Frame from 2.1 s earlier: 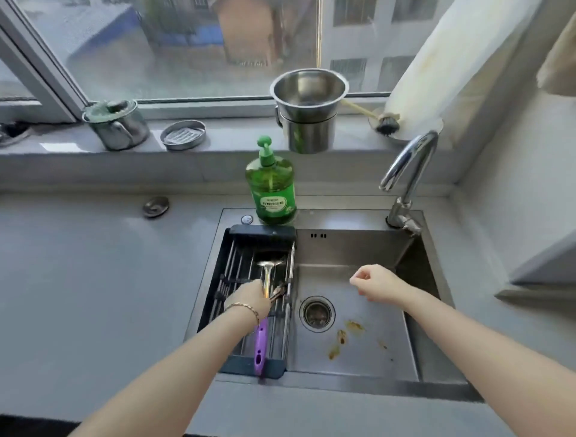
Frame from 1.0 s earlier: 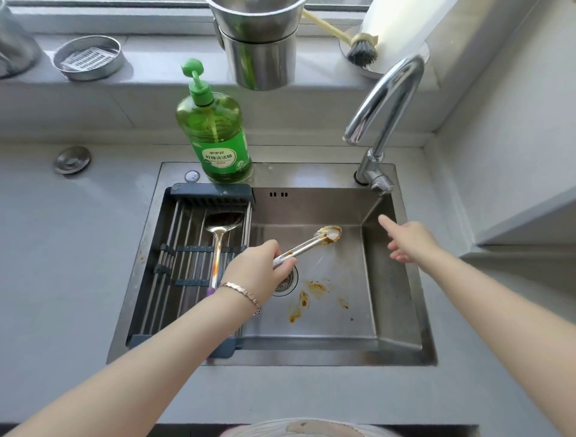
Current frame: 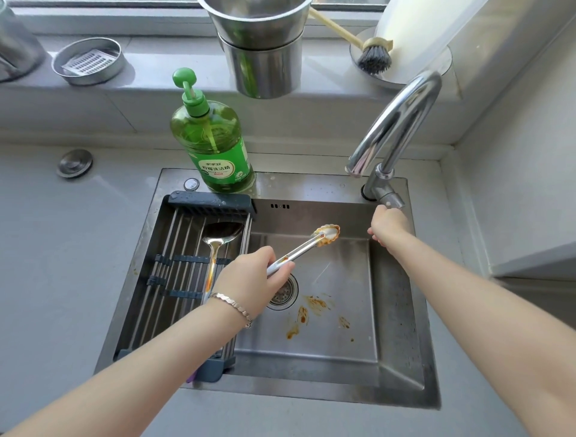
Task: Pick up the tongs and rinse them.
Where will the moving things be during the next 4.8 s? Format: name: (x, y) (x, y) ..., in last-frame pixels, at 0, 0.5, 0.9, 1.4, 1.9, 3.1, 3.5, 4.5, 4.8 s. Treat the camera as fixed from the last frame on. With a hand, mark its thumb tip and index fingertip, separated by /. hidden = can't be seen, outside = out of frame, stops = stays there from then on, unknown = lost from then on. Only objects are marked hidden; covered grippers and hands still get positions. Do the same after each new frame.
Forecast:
metal tongs: (297, 252) (294, 250) (289, 250) (292, 260) (320, 237) (300, 278) (296, 274) (320, 214) (330, 230)
left hand: (290, 259)/(270, 273) (286, 258)/(269, 271) (280, 262)/(263, 272) (281, 272)/(264, 280) (320, 260)/(336, 251) (277, 238)/(282, 253) (265, 276)/(277, 289) (320, 216)/(314, 245) (334, 246)/(323, 263)
right hand: (381, 208)/(376, 220) (384, 213)/(376, 225) (302, 228)/(301, 229) (318, 215)/(307, 235) (333, 200)/(327, 212) (344, 246)/(351, 240) (314, 246)/(305, 246) (338, 205)/(327, 202) (335, 212)/(335, 208)

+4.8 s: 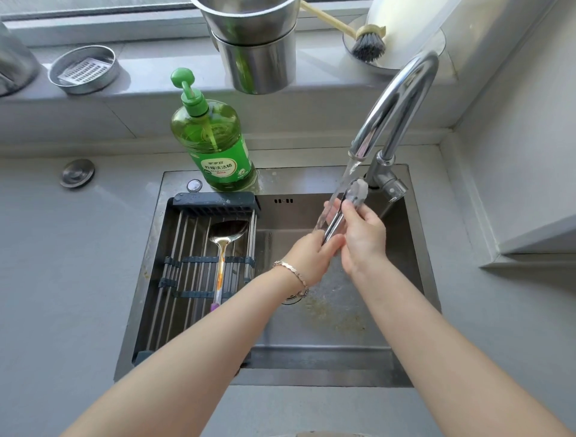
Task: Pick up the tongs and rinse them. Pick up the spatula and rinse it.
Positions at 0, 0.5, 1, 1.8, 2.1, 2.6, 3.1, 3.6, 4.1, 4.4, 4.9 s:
metal tongs: (337, 219) (283, 227) (326, 244) (320, 292) (347, 285) (321, 314) stops
metal spatula with purple handle: (220, 272) (220, 272) (220, 272) (220, 272) (220, 272) (220, 267) (203, 284) (266, 287) (277, 273) (282, 269) (291, 253)
left hand: (342, 234)/(333, 252) (284, 244)/(279, 232) (310, 214)/(315, 233) (302, 284)/(304, 297) (279, 287)/(282, 291) (251, 285)/(248, 273) (205, 299)/(208, 309) (263, 287)/(248, 302) (273, 272)/(262, 290) (272, 269)/(267, 278) (267, 252)/(270, 250)
right hand: (341, 201)/(340, 197) (331, 199)/(311, 200) (369, 205)/(356, 203) (315, 295)/(311, 301) (344, 295)/(338, 304) (349, 300)/(348, 299) (340, 304)/(334, 303) (318, 281)/(300, 266) (303, 287)/(284, 271) (298, 285)/(276, 270) (348, 275)/(338, 245)

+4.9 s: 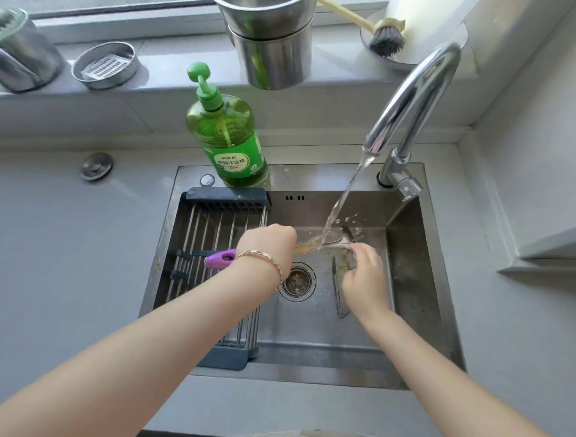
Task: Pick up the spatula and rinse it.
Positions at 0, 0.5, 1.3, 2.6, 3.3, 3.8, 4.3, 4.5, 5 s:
metal spatula with purple handle: (301, 249) (300, 252) (265, 276) (259, 285) (265, 284) (332, 253) (335, 223) (314, 236) (393, 237)
left hand: (277, 247)/(280, 245) (285, 249)/(281, 253) (267, 277)/(236, 292) (250, 285)/(236, 286) (251, 282)/(240, 282) (325, 264)/(300, 267) (313, 253)/(293, 264) (290, 248)/(261, 257) (339, 265)/(313, 259)
right hand: (358, 273)/(349, 243) (327, 277)/(301, 249) (306, 239)/(323, 222) (328, 277)/(333, 238) (322, 277)/(334, 232) (355, 233)/(343, 232) (350, 189)/(345, 217) (335, 208)/(327, 221) (413, 215)/(411, 242)

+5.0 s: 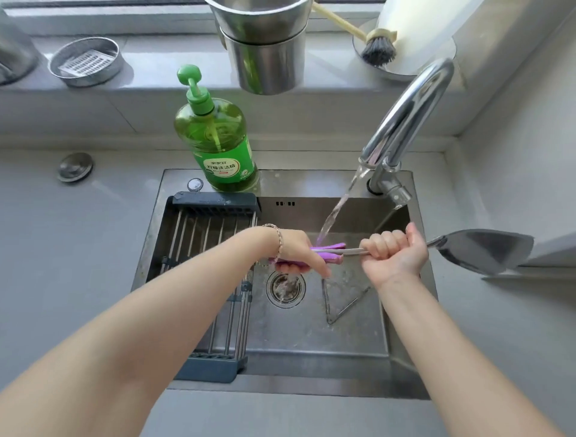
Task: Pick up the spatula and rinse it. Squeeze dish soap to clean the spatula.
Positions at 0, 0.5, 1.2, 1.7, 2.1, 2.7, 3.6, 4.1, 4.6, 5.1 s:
metal spatula with purple handle: (387, 248) (321, 261) (319, 249) (287, 257) (239, 273) (187, 236) (179, 226) (170, 229) (204, 285) (232, 305)
left hand: (332, 274)/(306, 269) (304, 259)/(284, 240) (313, 242)/(290, 242) (270, 260)/(249, 251) (221, 266)/(215, 258) (197, 235)/(180, 237) (190, 221)/(167, 230) (184, 221)/(162, 234) (232, 275)/(194, 295) (258, 298)/(218, 317)
right hand: (404, 224)/(404, 253) (340, 257)/(332, 259) (377, 219)/(376, 207) (334, 279)/(328, 247) (294, 271)/(295, 259) (185, 91)/(208, 123) (187, 78)/(185, 90) (196, 80)/(183, 105) (260, 275)/(278, 217) (311, 296)/(327, 218)

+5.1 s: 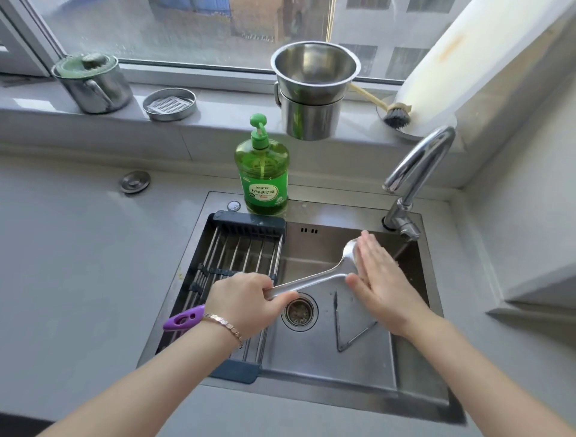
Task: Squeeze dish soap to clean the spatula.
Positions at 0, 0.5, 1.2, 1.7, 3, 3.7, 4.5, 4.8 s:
metal spatula with purple handle: (279, 290) (289, 297) (301, 292) (303, 291) (308, 295) (319, 290) (349, 304) (352, 301)
left hand: (300, 288)/(264, 302) (315, 299)/(275, 303) (308, 292)/(270, 309) (310, 289)/(279, 310) (312, 294)/(291, 312) (307, 310)/(308, 311) (327, 324)/(314, 341) (327, 321)/(313, 339)
right hand: (350, 280)/(357, 232) (356, 282)/(359, 237) (348, 297)/(358, 247) (351, 290)/(370, 253) (315, 318)/(328, 275) (308, 329)/(310, 287) (351, 292)/(353, 279) (357, 287)/(360, 274)

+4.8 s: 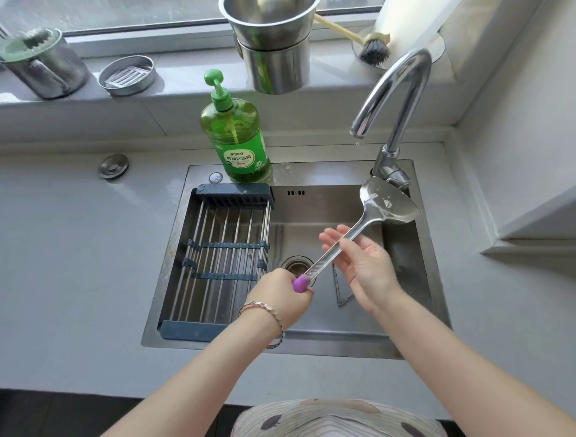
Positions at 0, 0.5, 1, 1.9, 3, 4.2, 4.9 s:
metal spatula with purple handle: (328, 258) (328, 262) (327, 265) (325, 260) (254, 247) (203, 193) (211, 190)
left hand: (307, 280)/(292, 298) (306, 279)/(294, 299) (301, 283)/(290, 301) (302, 270)/(290, 293) (199, 222)/(210, 224) (163, 170)/(180, 171) (163, 171)/(176, 175)
right hand: (333, 243)/(334, 229) (324, 259)/(327, 240) (363, 228)/(360, 227) (348, 233)/(323, 244) (290, 266)/(323, 273) (210, 76)/(207, 93) (211, 78)/(211, 94)

